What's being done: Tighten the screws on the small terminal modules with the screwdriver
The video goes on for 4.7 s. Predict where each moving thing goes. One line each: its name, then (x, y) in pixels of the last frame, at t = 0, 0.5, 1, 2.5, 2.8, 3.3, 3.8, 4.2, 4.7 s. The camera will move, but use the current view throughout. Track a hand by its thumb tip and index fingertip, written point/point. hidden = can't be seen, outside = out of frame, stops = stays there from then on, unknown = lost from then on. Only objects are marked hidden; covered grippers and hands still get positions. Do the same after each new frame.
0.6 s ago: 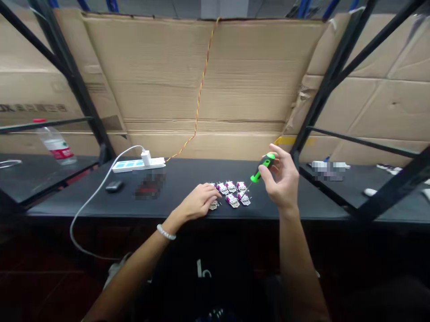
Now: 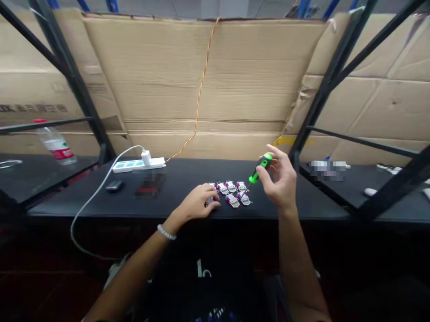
green and black screwdriver: (259, 169) (261, 169) (259, 171) (231, 193) (234, 197) (234, 198) (232, 198) (229, 198) (250, 189)
left hand: (219, 203)/(218, 204) (221, 208)/(221, 210) (219, 207)/(219, 209) (214, 190)/(211, 187) (215, 193)/(209, 190) (213, 191)/(211, 189) (211, 192)/(210, 194) (209, 191)/(209, 195) (207, 200)/(209, 203)
right hand: (257, 168)/(265, 147) (258, 168)/(266, 147) (256, 169)/(263, 148) (213, 192)/(212, 191) (216, 194)/(214, 197) (215, 192)/(213, 196) (213, 193)/(210, 196) (211, 194)/(208, 196) (232, 182)/(230, 187)

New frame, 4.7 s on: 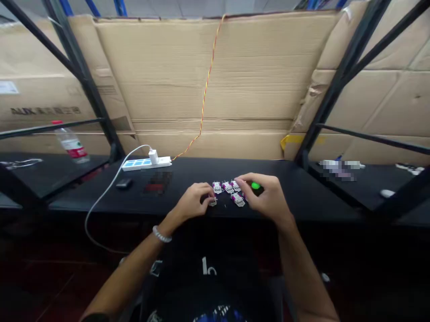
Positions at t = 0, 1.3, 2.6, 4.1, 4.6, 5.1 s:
green and black screwdriver: (256, 188) (272, 182) (231, 176) (220, 174) (216, 174) (216, 172)
right hand: (237, 181)/(235, 185) (256, 173)/(251, 170) (227, 177)/(234, 158) (212, 177)/(217, 155) (208, 173)/(210, 159) (214, 169)/(211, 150)

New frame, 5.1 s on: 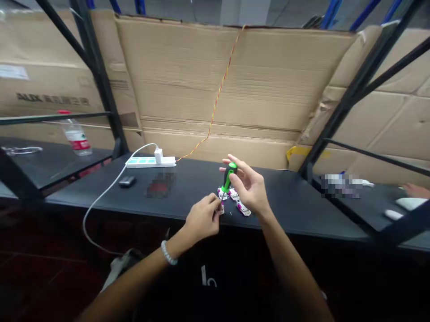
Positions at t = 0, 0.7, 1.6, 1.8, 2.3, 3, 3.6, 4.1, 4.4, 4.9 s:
right hand: (227, 175)/(225, 155) (226, 178)/(223, 156) (227, 178)/(226, 159) (226, 179)/(225, 160) (227, 180)/(225, 162) (224, 181)/(224, 162) (226, 180)/(221, 163) (224, 181)/(223, 164) stops

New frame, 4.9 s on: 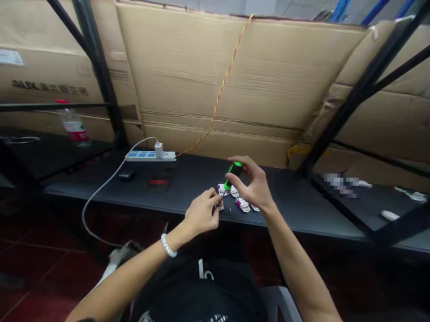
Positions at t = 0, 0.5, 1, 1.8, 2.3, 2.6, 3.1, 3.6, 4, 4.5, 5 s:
green and black screwdriver: (232, 176) (229, 178) (257, 174) (294, 179) (287, 179) (283, 180) (281, 180) (276, 182) (258, 182) (247, 183) (243, 184)
white and purple terminal module: (220, 205) (223, 204) (215, 203) (213, 202) stops
left hand: (217, 208)/(220, 208) (216, 208)/(220, 209) (213, 208)/(218, 205) (226, 205)/(229, 214) (212, 194)/(216, 198) (212, 199)/(215, 205) (211, 200)/(213, 206) (210, 203)/(214, 209) (212, 205)/(213, 209) stops
right hand: (227, 176)/(226, 161) (222, 179)/(224, 164) (255, 175)/(261, 158) (296, 176)/(306, 161) (289, 177)/(298, 162) (284, 177)/(293, 162) (281, 179)/(290, 163) (275, 181)/(284, 165) (257, 182)/(262, 167) (246, 182)/(254, 165) (241, 184)/(247, 166)

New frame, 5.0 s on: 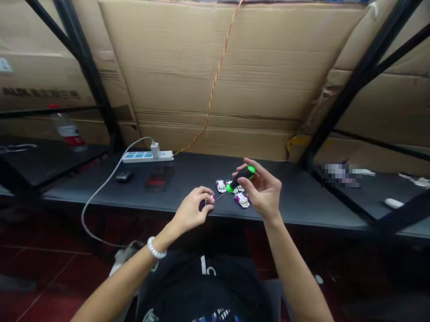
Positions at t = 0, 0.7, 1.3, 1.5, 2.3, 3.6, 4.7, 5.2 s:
green and black screwdriver: (239, 179) (227, 172) (223, 173) (219, 172) (219, 173) (222, 173) (218, 173) (225, 172)
right hand: (237, 179)/(242, 161) (224, 169)/(225, 148) (213, 174)/(215, 156) (213, 173)/(214, 152) (212, 172)/(213, 153) (218, 170)/(215, 150) (216, 173)/(212, 153) (215, 173)/(219, 150)

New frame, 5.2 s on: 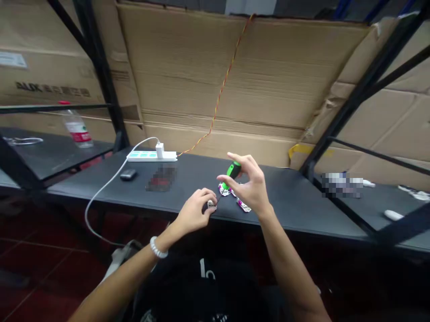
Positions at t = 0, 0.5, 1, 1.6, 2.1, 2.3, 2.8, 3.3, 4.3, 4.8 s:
green and black screwdriver: (230, 175) (228, 178) (226, 175) (227, 174) (229, 176) (227, 175) (258, 173) (283, 179) (286, 179) (286, 180)
white and purple terminal module: (212, 203) (212, 203) (211, 203) (211, 203) (211, 203) (211, 203) (208, 192) (206, 187) (203, 180) (203, 180)
left hand: (212, 208)/(216, 208) (212, 208)/(216, 208) (212, 208)/(216, 208) (212, 208)/(216, 208) (211, 208)/(216, 208) (211, 208)/(216, 208) (208, 196)/(214, 193) (216, 188)/(223, 185) unknown
right hand: (222, 176)/(226, 154) (224, 178)/(221, 153) (222, 177)/(222, 156) (226, 176)/(223, 154) (222, 176)/(222, 157) (226, 175)/(225, 152) (255, 174)/(263, 154) (279, 178)/(291, 161) stops

